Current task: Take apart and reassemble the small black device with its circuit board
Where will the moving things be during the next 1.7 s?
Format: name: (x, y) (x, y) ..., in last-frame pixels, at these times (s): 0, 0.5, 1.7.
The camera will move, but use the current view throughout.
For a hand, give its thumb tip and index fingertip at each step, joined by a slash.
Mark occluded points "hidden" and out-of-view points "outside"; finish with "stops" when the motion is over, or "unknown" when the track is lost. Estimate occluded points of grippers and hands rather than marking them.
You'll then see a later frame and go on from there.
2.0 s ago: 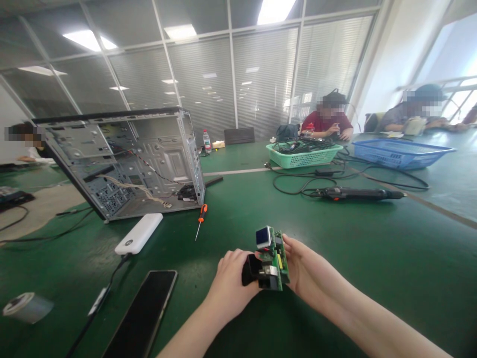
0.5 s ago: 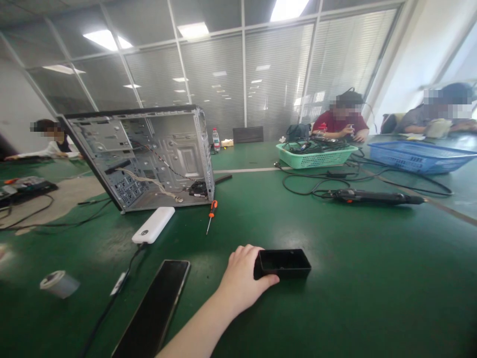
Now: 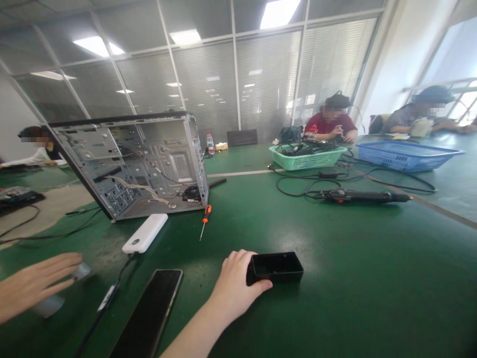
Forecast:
left hand: (268, 284)/(261, 263) (262, 271)/(263, 249) (259, 251)/(258, 267)

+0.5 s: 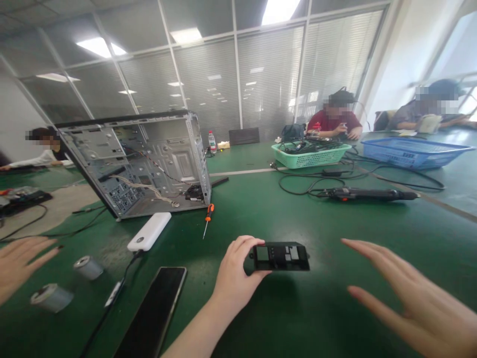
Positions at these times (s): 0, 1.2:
left hand: (265, 268)/(266, 247) (262, 248)/(261, 265)

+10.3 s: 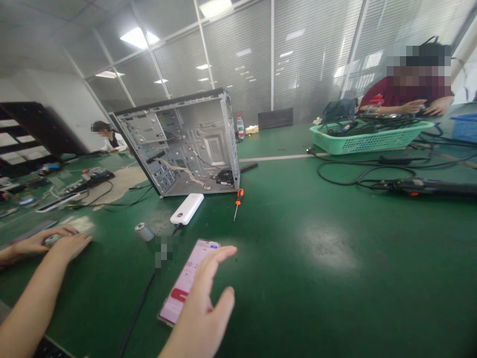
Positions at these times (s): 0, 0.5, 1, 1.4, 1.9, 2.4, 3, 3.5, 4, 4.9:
black plastic device casing: hidden hidden (377, 269) (323, 258) (329, 256) (328, 252) (331, 246) (340, 258) (330, 252) (326, 253)
green circuit board with small display: hidden hidden (377, 261) (323, 254) (324, 252) (324, 248) (329, 236) hidden hidden (322, 249)
left hand: (227, 290)/(233, 252) (367, 332)/(367, 281) (351, 299)/(325, 237) (314, 266)/(317, 240) (312, 266)/(311, 243) (305, 261)/(310, 240) (312, 252)/(312, 229) (325, 253)/(320, 251) (305, 234)/(305, 259) (306, 264)/(300, 238)

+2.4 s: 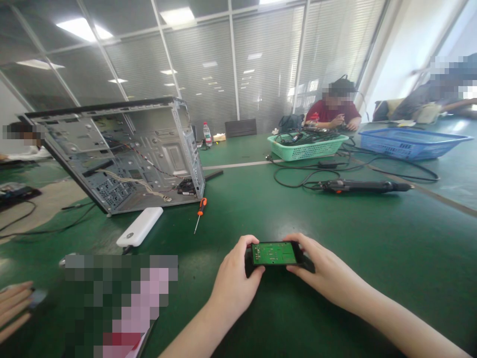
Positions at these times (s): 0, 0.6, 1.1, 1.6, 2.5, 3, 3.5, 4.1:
black plastic device casing: (277, 256) (277, 250) (284, 260) (276, 256) (276, 257) (263, 264) (270, 262) (265, 257)
green circuit board with small display: (274, 253) (275, 241) hidden hidden (273, 253) (267, 253) (270, 239) (287, 240)
left hand: (258, 268)/(260, 247) (262, 258)/(262, 236) (270, 258)/(270, 256) (254, 242)/(257, 266) (260, 271)/(256, 245) (261, 271)/(257, 248) (260, 270)/(258, 249) (260, 270)/(260, 251)
right hand: (293, 265)/(285, 244) (292, 254)/(286, 235) (291, 240)/(294, 259) (290, 241)/(288, 270) (288, 261)/(279, 235) (257, 259)/(257, 249) (264, 227)/(262, 223) (271, 225)/(259, 229)

